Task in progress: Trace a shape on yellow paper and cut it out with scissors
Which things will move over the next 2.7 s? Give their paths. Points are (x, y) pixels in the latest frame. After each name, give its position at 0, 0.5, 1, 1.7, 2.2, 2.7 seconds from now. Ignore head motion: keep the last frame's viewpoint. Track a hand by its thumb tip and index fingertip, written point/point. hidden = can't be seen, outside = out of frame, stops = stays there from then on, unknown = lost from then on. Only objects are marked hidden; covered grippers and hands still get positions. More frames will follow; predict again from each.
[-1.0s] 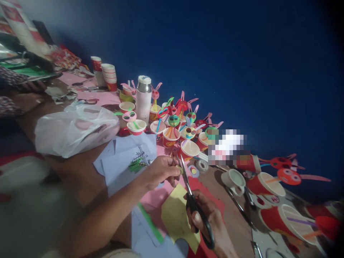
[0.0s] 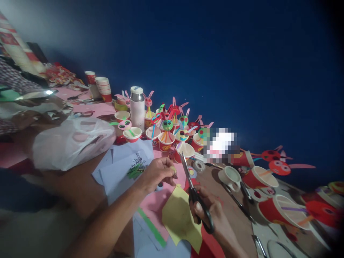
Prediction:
left hand: (176, 173)/(173, 170) (179, 172)/(177, 172) (181, 170)/(179, 172) (183, 172)/(180, 177) stops
right hand: (193, 201)/(189, 193) (191, 202)/(187, 193) (186, 205)/(183, 198) (186, 204)/(184, 195) stops

